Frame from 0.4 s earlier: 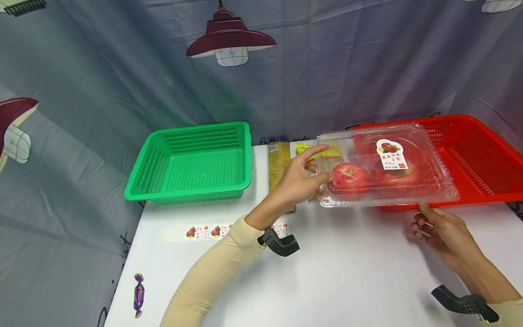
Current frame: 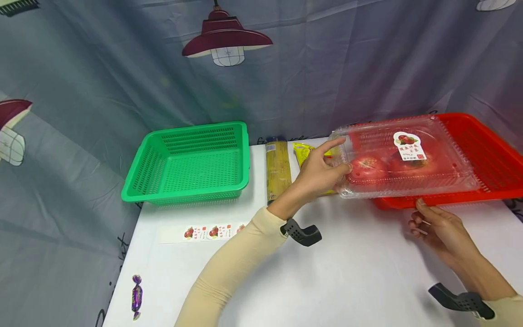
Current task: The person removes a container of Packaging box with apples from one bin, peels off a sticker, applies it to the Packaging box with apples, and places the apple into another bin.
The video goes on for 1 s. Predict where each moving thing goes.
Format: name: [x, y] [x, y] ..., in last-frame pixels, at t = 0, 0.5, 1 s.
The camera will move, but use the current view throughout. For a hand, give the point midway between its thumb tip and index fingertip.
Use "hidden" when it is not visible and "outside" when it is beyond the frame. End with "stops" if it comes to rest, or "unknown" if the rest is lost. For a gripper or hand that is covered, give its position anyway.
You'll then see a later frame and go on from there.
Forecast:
clear plastic box of apples: [404, 157] [427, 153] [448, 153]
left hand: [357, 153] [381, 146] [405, 145]

